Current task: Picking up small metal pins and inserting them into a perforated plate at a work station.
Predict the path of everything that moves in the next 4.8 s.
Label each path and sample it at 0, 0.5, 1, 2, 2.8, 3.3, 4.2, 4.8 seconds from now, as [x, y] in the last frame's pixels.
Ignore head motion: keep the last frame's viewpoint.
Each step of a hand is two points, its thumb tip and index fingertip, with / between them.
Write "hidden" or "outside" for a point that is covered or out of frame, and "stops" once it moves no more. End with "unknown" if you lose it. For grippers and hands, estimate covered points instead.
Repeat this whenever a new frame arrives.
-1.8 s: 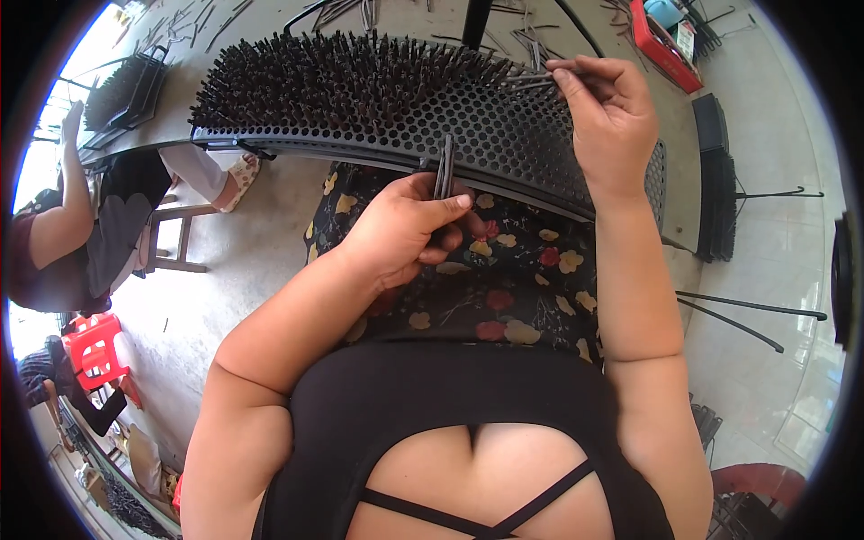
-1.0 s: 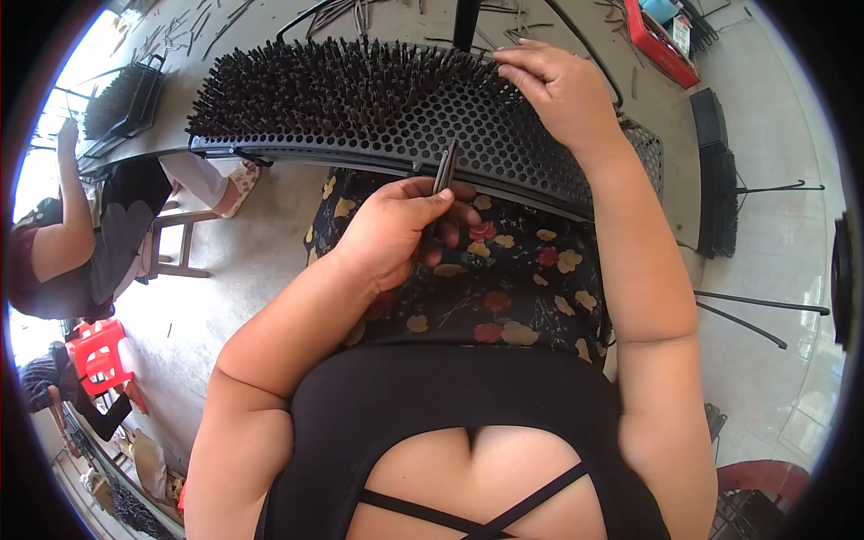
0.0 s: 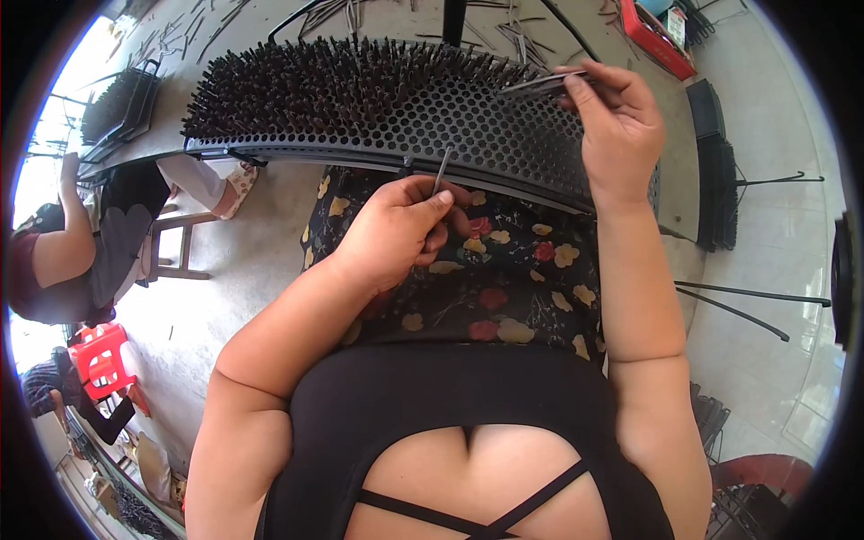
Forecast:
small bunch of dark metal pins: [440, 175] [444, 178] [463, 177] hidden hidden hidden hidden hidden
left hand: [449, 195]/[470, 200] [450, 197]/[468, 203] [463, 201]/[484, 202] [409, 199]/[417, 160] outside outside [528, 20]/outside [520, 23]/[525, 13]
right hand: [564, 81]/[569, 68] [552, 70]/[553, 57] [493, 144]/[487, 118] [604, 119]/[617, 98] [643, 151]/[663, 140] [644, 152]/[661, 141] [647, 147]/[674, 137] [645, 148]/[666, 142]

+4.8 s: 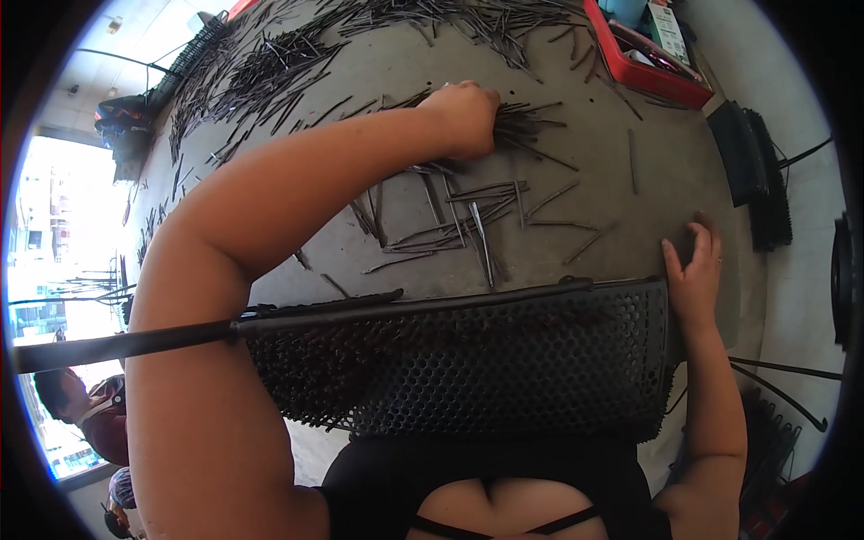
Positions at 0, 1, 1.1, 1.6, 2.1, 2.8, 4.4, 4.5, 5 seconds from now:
large bundle of dark metal pins: hidden hidden hidden [406, 143] [402, 137] [323, 65] [378, 474] [408, 472] [415, 443]
left hand: [478, 138]/[481, 112] [395, 132]/[380, 77] [406, 110]/[372, 70] [384, 178]/[390, 111] [375, 161]/[382, 110] [335, 98]/[345, 47] [385, 507]/[368, 456] [429, 507]/[419, 455] [443, 473]/[436, 442]
right hand: [670, 242]/[695, 221] [675, 240]/[696, 220] [674, 241]/[695, 221] [674, 240]/[698, 219] [676, 237]/[701, 218] [676, 239]/[708, 213] [520, 464]/[509, 441] [489, 468]/[470, 447] [538, 342]/[576, 321]

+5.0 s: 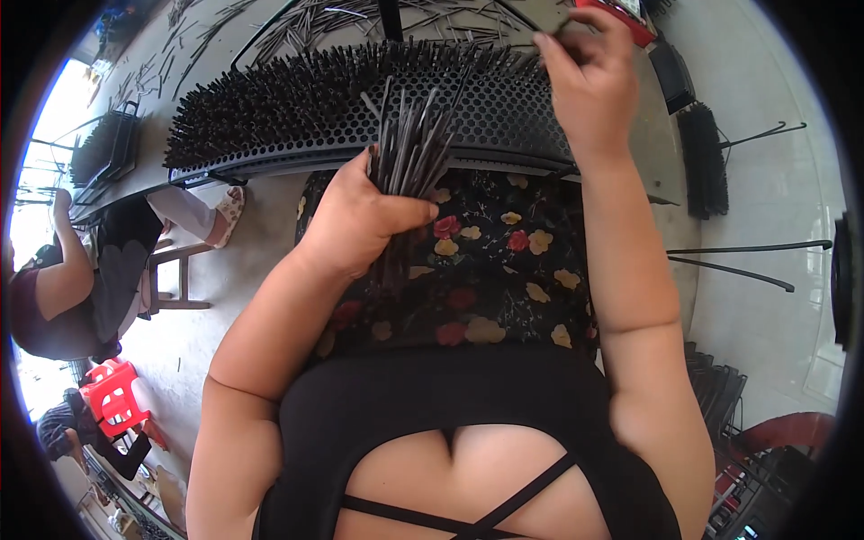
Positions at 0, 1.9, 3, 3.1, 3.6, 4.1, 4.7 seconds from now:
large bundle of dark metal pins: [405, 169] [481, 222] [465, 209] [466, 210] [467, 209] [472, 220] [473, 218]
left hand: [434, 214]/[427, 177] [486, 284]/[497, 231] [480, 257]/[482, 205] [480, 259]/[483, 207] [481, 252]/[481, 207] [485, 275]/[495, 223] [484, 266]/[488, 222]
right hand: [539, 35]/[563, 17] [514, 88]/[507, 72] [527, 101]/[517, 98] [559, 75]/[552, 71] [538, 59]/[546, 54] [552, 73]/[555, 69] [557, 58]/[565, 54]

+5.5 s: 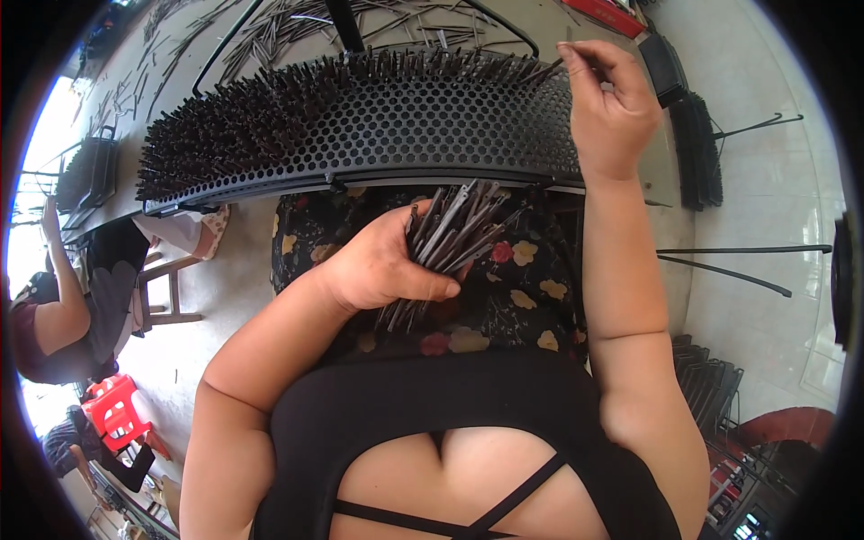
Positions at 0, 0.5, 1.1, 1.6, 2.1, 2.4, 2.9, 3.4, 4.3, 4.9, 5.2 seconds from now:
large bundle of dark metal pins: [445, 243] [428, 226] [421, 218] [423, 214] [415, 271] [417, 255] [428, 260] [443, 243] [366, 244] [360, 235] [357, 232]
left hand: [456, 298]/[467, 251] [447, 270]/[457, 223] [448, 261]/[452, 213] [449, 247]/[445, 209] [418, 293]/[443, 241] [441, 282]/[455, 237] [444, 295]/[458, 258] [459, 272]/[466, 243] [394, 270]/[395, 240] [388, 252]/[384, 228] [384, 252]/[382, 225]
right hand: [568, 48]/[579, 45] [538, 71]/[543, 65] [516, 133]/[519, 117] [545, 69]/[548, 59] [394, 252]/[385, 221] [392, 201]/[405, 145] [462, 167]/[458, 160] [570, 50]/[585, 41] [402, 81]/[404, 67] [368, 33]/[364, 11] [358, 65]/[360, 56]

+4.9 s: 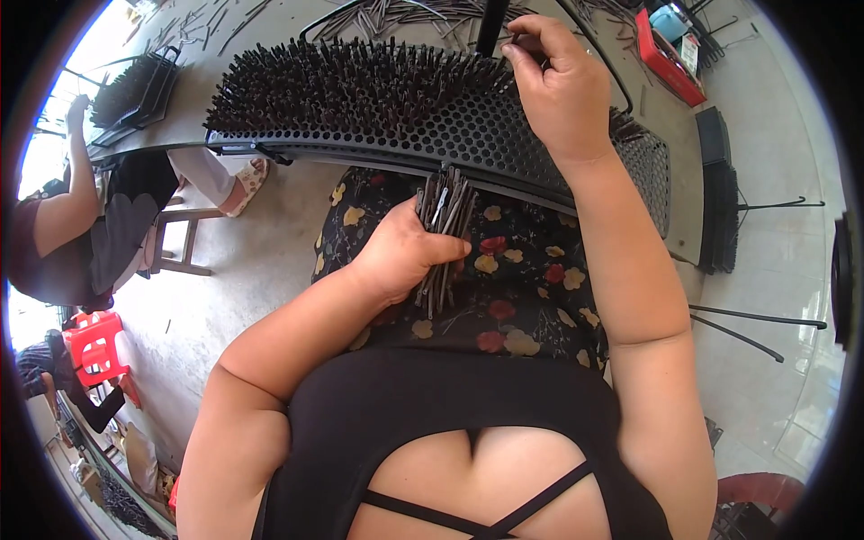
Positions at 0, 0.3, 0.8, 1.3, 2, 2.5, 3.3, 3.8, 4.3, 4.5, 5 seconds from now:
large bundle of dark metal pins: [443, 225] [442, 222] [456, 271] [458, 257] [420, 196] [422, 190] [413, 181] [419, 186] [420, 183] [413, 180] [395, 181]
left hand: [468, 248]/[466, 225] [466, 247]/[466, 222] [453, 323]/[464, 301] [484, 299]/[485, 258] [457, 238]/[456, 198] [452, 230]/[445, 203] [446, 221]/[439, 194] [447, 228]/[441, 199] [455, 228]/[452, 192] [450, 222]/[446, 184] [441, 218]/[429, 180]
right hand: [508, 46]/[514, 25] [490, 70]/[494, 63] [427, 267]/[423, 243] [447, 219]/[459, 203] [476, 191]/[483, 171] [552, 75]/[562, 68] [541, 66]/[549, 70] [527, 62]/[526, 47] [469, 187]/[469, 153] [470, 183]/[473, 145] [465, 179]/[473, 142]

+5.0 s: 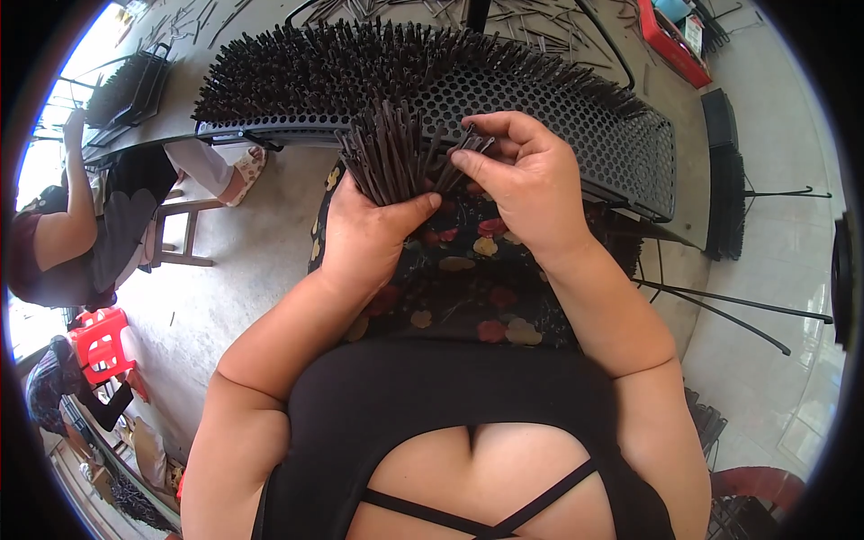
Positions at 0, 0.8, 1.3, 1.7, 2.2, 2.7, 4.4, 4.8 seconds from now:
large bundle of dark metal pins: [387, 162] [384, 161] [388, 163] [394, 166] [394, 163] [399, 167] [450, 155] [455, 160]
few dark metal pins: [459, 155] [559, 71] [564, 67] [552, 55] [542, 62] [504, 55] hidden hidden
left hand: [436, 199]/[423, 160] [427, 191]/[415, 173] [429, 195]/[416, 175] [432, 198]/[419, 175] [432, 197]/[419, 173] [438, 202]/[424, 177] [480, 199]/[474, 185] [489, 206]/[482, 186]
right hand: [460, 158]/[467, 120] [589, 61]/[597, 54] [586, 58]/[596, 60] [579, 47]/[588, 47] [575, 60]/[584, 59] [525, 53]/[522, 45] [553, 70]/[559, 60] [588, 96]/[590, 83]

